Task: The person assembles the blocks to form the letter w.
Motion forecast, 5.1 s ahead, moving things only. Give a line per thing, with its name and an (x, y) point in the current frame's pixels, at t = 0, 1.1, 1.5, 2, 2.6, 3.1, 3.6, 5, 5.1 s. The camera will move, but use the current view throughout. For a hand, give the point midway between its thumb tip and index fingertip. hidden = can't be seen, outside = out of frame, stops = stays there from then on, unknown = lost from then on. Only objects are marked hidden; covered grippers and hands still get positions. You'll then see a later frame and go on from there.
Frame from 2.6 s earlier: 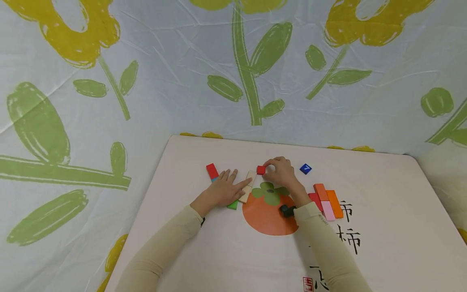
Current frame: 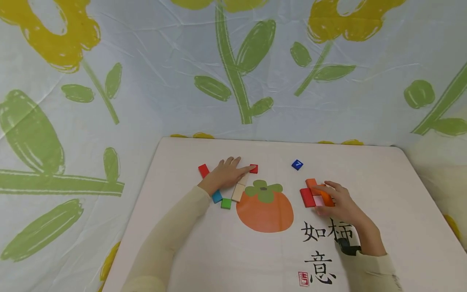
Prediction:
red rectangular block: (307, 198) (305, 195) (285, 184) (265, 178) stops
right hand: (317, 199) (308, 195) (288, 185) (268, 179) (266, 180) (266, 180) (266, 180) (320, 206) (322, 208)

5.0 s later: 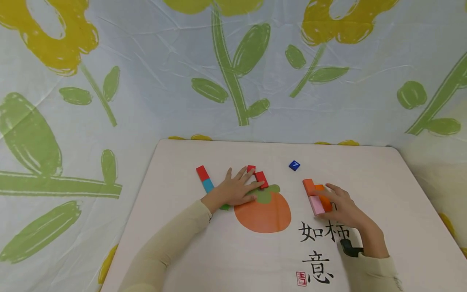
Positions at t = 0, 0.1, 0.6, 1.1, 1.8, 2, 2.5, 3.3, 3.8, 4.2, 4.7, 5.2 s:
pink rectangular block: (317, 205) (317, 205) (317, 205) (316, 208) (297, 199) (284, 197) (269, 194) stops
right hand: (316, 205) (319, 207) (320, 208) (319, 209) (300, 202) (288, 199) (272, 195) (271, 196) (272, 198) (272, 198) (272, 198) (280, 190)

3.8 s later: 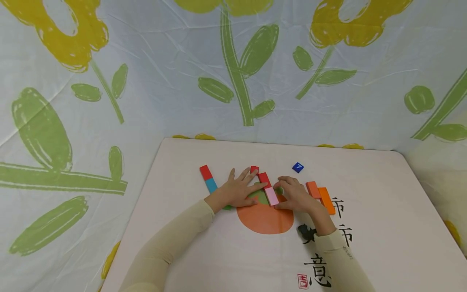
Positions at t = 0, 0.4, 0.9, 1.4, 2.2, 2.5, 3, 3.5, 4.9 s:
blue square block with number 7: (298, 167) (298, 167) (298, 167) (298, 167) (298, 167) (298, 167) (298, 170) (291, 191) (281, 209)
right hand: (275, 199) (275, 199) (275, 199) (284, 191) (303, 166) (302, 169) (302, 173) (294, 194) (283, 212)

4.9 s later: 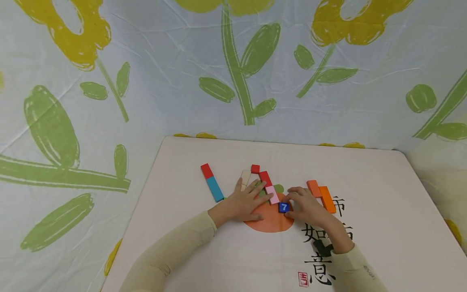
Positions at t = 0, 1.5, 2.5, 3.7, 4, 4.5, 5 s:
long orange block: (328, 200) (328, 200) (328, 199) (309, 193) (299, 191) (294, 192) (294, 192)
right hand: (286, 211) (320, 196) (331, 201) (313, 195) (304, 194) (299, 195) (298, 196)

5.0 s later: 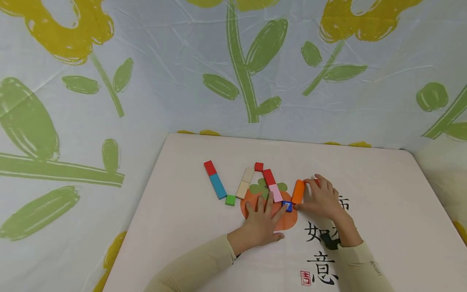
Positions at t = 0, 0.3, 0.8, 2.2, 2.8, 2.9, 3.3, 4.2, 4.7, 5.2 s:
short coral-orange block: (317, 183) (317, 183) (317, 183) (318, 187) (319, 186) (319, 184) (313, 175) (305, 173) stops
left hand: (287, 223) (287, 223) (288, 221) (294, 199) unknown
right hand: (303, 195) (303, 195) (308, 192) (322, 190) (323, 188) (323, 186) (317, 177) (310, 175) stops

